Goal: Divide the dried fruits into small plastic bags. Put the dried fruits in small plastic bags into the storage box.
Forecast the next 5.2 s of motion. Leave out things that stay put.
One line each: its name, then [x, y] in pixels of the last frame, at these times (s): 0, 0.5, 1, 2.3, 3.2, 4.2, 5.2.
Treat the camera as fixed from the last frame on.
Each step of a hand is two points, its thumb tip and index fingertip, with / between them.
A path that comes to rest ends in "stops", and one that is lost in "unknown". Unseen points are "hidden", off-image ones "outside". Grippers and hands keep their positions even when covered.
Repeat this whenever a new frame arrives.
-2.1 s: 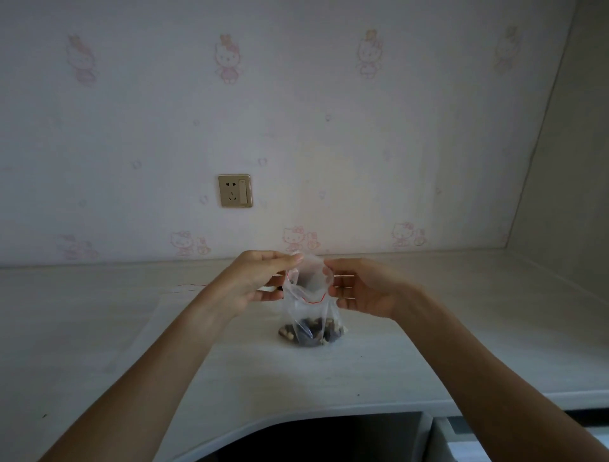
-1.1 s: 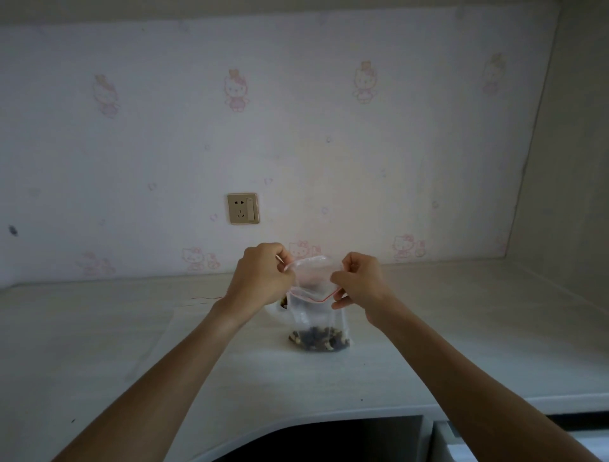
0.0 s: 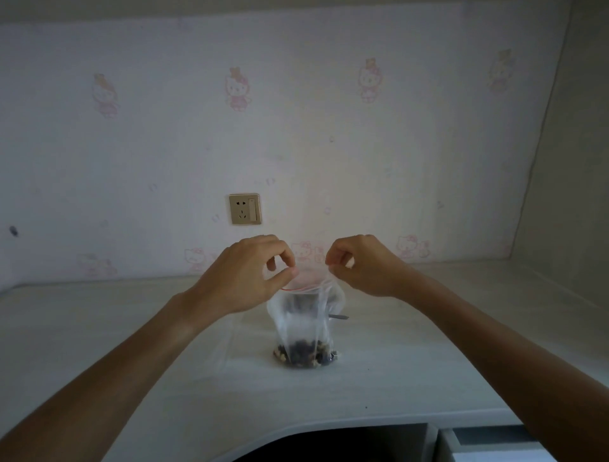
small clear zip bag with red seal: [305, 320] [304, 327] [313, 325] [298, 323] [313, 329] [320, 305] [332, 304]
left hand: [299, 271]/[293, 268] [309, 298]/[311, 292] [306, 286]/[271, 285] [267, 292]/[264, 291] [300, 290]/[279, 270] [295, 276]/[278, 261] [305, 270]/[317, 280]
right hand: [334, 264]/[328, 265] [322, 299]/[314, 293] [317, 301]/[327, 283] [319, 287]/[322, 279] [329, 309]/[338, 293] [341, 276]/[348, 260] [355, 285]/[340, 301]

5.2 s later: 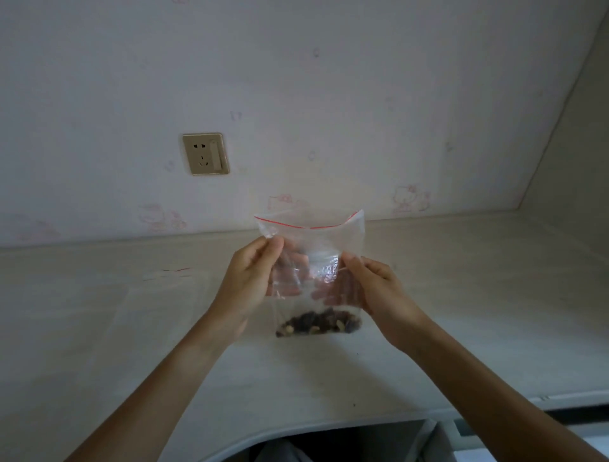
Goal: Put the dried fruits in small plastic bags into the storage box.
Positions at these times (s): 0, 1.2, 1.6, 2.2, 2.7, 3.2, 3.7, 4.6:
small clear zip bag with red seal: [314, 276] [380, 227] stops
small clear zip bag with red seal: [152, 314] [152, 314] [162, 321] [194, 317] [251, 297] [282, 310] [299, 306] [293, 283]
left hand: [278, 237]/[295, 249] [275, 299]/[277, 291] [178, 308]/[166, 305] [201, 290]/[198, 296] [274, 317]/[257, 321] [257, 268]/[243, 270] [263, 267]/[257, 271] [258, 273]/[284, 265]
right hand: [343, 254]/[325, 274] [333, 254]/[327, 255] [238, 334]/[234, 334] [250, 291]/[238, 304] [285, 270]/[278, 275] [302, 265]/[292, 263] [332, 258]/[333, 259] [328, 267]/[317, 271]

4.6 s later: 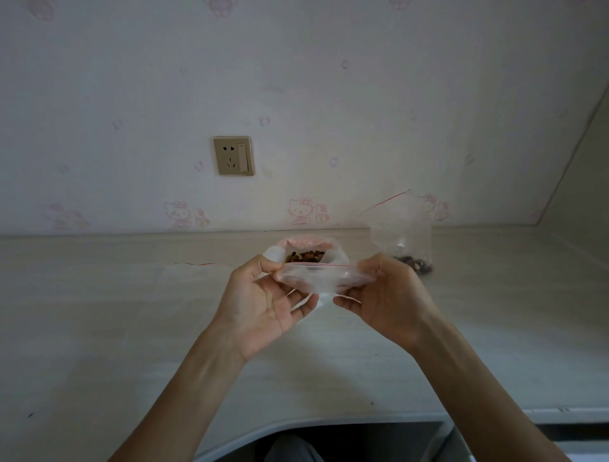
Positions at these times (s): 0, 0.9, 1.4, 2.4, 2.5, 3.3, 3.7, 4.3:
small clear zip bag with red seal: [322, 280] [327, 275] [326, 287] [322, 278] [322, 280] [326, 288] [324, 300] [316, 320]
left hand: [288, 269]/[311, 263] [298, 276]/[299, 270] [294, 275]/[299, 275] [293, 283]/[296, 274] [294, 283]/[301, 275] [315, 285]/[286, 277] [288, 293]/[316, 294] [312, 337]/[302, 300]
right hand: [354, 267]/[344, 270] [354, 276]/[347, 270] [355, 279]/[334, 273] [349, 285]/[338, 271] [350, 286]/[335, 276] [349, 286]/[351, 287] [354, 281]/[346, 285] [319, 322]/[331, 312]

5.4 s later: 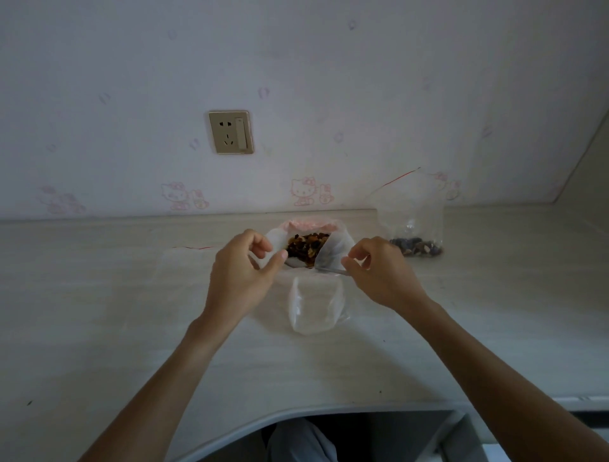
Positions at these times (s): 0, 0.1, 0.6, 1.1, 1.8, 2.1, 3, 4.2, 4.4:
metal spoon: [325, 270] [327, 270] [337, 247] [328, 255] [329, 246] [326, 246] [340, 235] [353, 257] [335, 252]
left hand: [284, 254]/[270, 253] [279, 247]/[260, 244] [286, 244]/[277, 249] [281, 233]/[279, 231] [281, 246]/[283, 232] [282, 243]/[283, 231] [279, 248]/[267, 234] [297, 261]/[293, 272] [281, 237]/[251, 237]
right hand: [344, 257]/[349, 257] [342, 262]/[352, 273] [354, 230]/[357, 242] [347, 241]/[336, 252] [348, 235]/[337, 239] [339, 236]/[324, 243] [372, 227]/[355, 233] [387, 241]/[369, 251] [365, 233]/[349, 247]

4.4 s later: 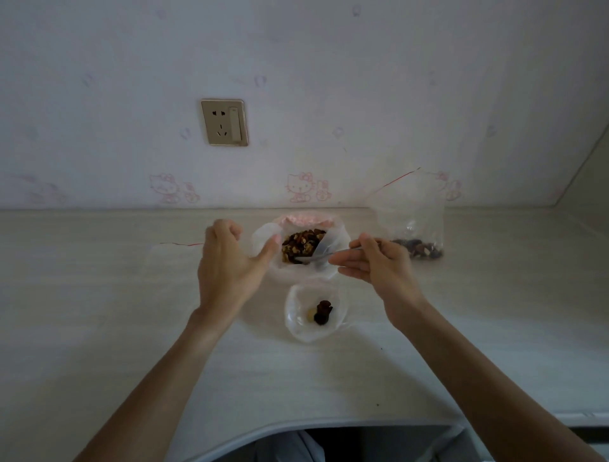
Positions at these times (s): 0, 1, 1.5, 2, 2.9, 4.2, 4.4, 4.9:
metal spoon: [333, 253] [328, 246] [330, 235] [353, 264] [351, 265] [324, 248] [326, 248] [336, 233]
left hand: [277, 236]/[244, 235] [270, 244]/[272, 247] [274, 244]/[257, 232] [305, 292]/[293, 300] [283, 274]/[280, 293] [271, 240]/[277, 240] [265, 238]/[271, 245] [262, 245]/[236, 241]
right hand: [365, 234]/[347, 249] [348, 238]/[334, 243] [358, 223]/[341, 231] [388, 245]/[367, 257] [390, 245]/[369, 258] [341, 239]/[327, 246] [346, 240]/[331, 245] [367, 225]/[349, 231]

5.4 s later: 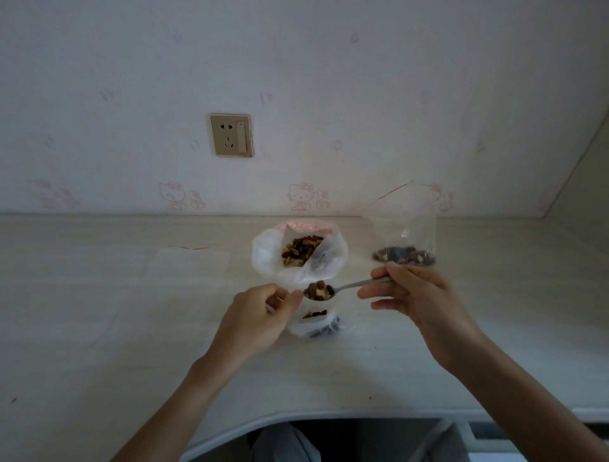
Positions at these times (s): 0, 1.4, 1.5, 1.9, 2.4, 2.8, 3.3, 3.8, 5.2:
metal spoon: [352, 285] [327, 254] [326, 255] [320, 252] [323, 251] [330, 245] [340, 247] [358, 297] [327, 256]
left hand: [298, 290]/[293, 302] [276, 240]/[250, 241] [282, 241]/[266, 251] [284, 240]/[281, 250] [278, 237]/[274, 256] [270, 234]/[272, 251] [273, 261]/[263, 264] [297, 290]/[299, 305] [285, 258]/[267, 248]
right hand: [391, 263]/[371, 277] [347, 233]/[331, 250] [342, 238]/[327, 255] [337, 240]/[323, 248] [343, 242]/[329, 248] [352, 234]/[337, 242] [369, 232]/[350, 242] [386, 271]/[368, 287] [343, 237]/[329, 255]

